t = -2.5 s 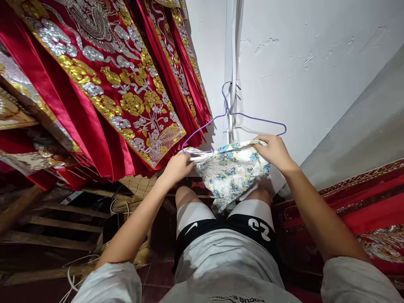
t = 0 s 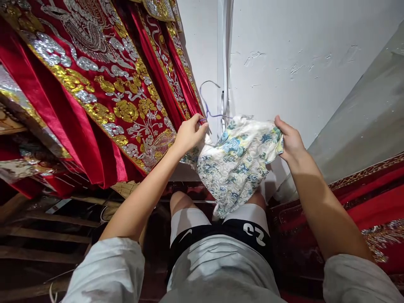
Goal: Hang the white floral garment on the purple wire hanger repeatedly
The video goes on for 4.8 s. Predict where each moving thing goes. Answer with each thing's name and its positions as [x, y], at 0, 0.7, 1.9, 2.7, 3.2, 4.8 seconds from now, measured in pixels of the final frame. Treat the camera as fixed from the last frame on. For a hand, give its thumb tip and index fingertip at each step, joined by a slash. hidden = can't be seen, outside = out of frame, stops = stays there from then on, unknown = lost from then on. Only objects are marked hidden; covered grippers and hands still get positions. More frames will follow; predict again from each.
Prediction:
white floral garment: [237, 162] [192, 206] [216, 166] [230, 160] [227, 172] [231, 184]
purple wire hanger: [224, 128] [202, 169] [227, 133] stops
left hand: [205, 125]/[204, 125] [225, 158]/[227, 145] [199, 183]/[200, 184] [224, 191]/[224, 196] [220, 151]/[219, 140] [213, 165]/[212, 170]
right hand: [270, 117]/[251, 128] [230, 150]/[224, 152] [222, 173]/[223, 184] [227, 164]/[228, 173] [226, 135]/[227, 143] [248, 165]/[248, 175]

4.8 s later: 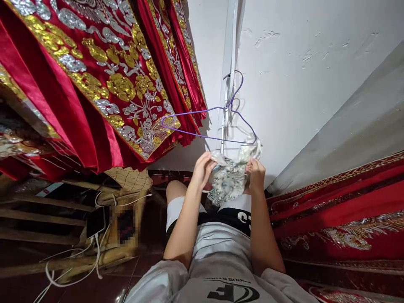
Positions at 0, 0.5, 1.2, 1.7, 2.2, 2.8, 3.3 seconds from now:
white floral garment: [230, 175] [227, 187] [225, 169] [218, 166] [233, 159] [231, 158] [242, 197]
purple wire hanger: [218, 122] [218, 122] [241, 125] [240, 125] [231, 126] [231, 124] [223, 154]
left hand: [213, 155]/[212, 160] [224, 165]/[228, 171] [189, 151]/[189, 154] [196, 131]/[204, 127] [195, 119]/[199, 114] [192, 115]/[193, 120] [223, 137]/[214, 150]
right hand: [248, 157]/[247, 167] [226, 171]/[229, 172] [257, 146]/[250, 144] [244, 156]/[239, 154] [271, 142]/[269, 147] [275, 132]/[272, 136] [251, 200]/[241, 201]

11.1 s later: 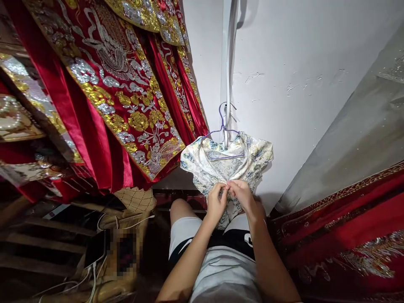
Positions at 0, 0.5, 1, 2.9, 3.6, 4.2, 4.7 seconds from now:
white floral garment: [226, 171] [223, 172] [226, 173] [235, 184] [227, 189] [225, 183] [227, 177]
left hand: [227, 189]/[229, 192] [226, 196]/[227, 196] [224, 198]/[226, 199] [218, 181]/[217, 186] [210, 201]/[202, 202] [191, 166]/[190, 167] [198, 147]/[201, 142]
right hand: [226, 181]/[228, 190] [222, 180]/[234, 192] [223, 192]/[231, 205] [233, 188]/[235, 199] [235, 161]/[233, 158] [244, 159]/[244, 163] [257, 149]/[263, 146]

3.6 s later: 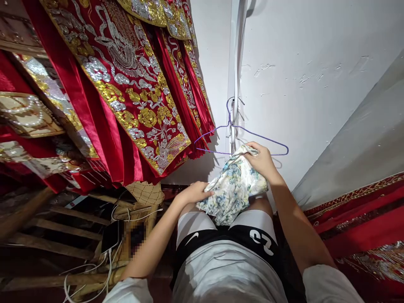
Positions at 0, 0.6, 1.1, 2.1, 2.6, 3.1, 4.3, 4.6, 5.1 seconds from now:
white floral garment: [234, 185] [232, 179] [233, 173] [235, 186] [187, 224] [228, 159] [233, 171] stops
purple wire hanger: [237, 139] [237, 138] [234, 135] [219, 157] [202, 170] [239, 130] [239, 141] stops
left hand: [216, 196]/[208, 197] [197, 161]/[197, 162] [205, 142]/[208, 138] [209, 145]/[207, 150] [215, 133]/[214, 161] [215, 177]/[210, 171] [227, 198]/[225, 195] [230, 195]/[231, 200] [235, 199]/[233, 203]
right hand: [242, 157]/[240, 155] [251, 156]/[251, 160] [266, 145]/[272, 142] [231, 155]/[232, 160] [228, 177]/[231, 154] [254, 151]/[262, 122] [227, 189]/[228, 201] [229, 190]/[230, 199] [237, 137]/[239, 146]

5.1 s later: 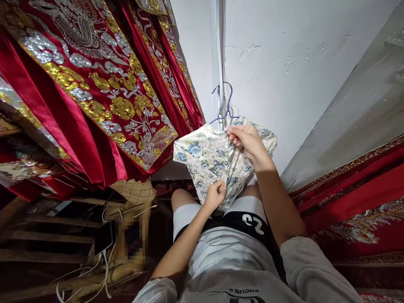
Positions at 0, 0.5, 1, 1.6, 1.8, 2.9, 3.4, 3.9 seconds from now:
white floral garment: [224, 162] [226, 167] [230, 160] [224, 192] [230, 189] [228, 178] [234, 166] [254, 192]
purple wire hanger: [226, 128] [226, 128] [226, 128] [226, 128] [226, 128] [235, 132] [225, 131] [238, 147]
left hand: [228, 188]/[225, 192] [222, 129]/[223, 132] [188, 163]/[188, 161] [224, 166]/[229, 159] [224, 173]/[222, 181] [197, 138]/[204, 131] [196, 123]/[190, 126] [228, 134]/[224, 138]
right hand: [225, 127]/[228, 135] [228, 142]/[229, 147] [226, 182]/[230, 188] [224, 170]/[216, 172] [230, 172]/[228, 169] [255, 157]/[253, 143] unknown

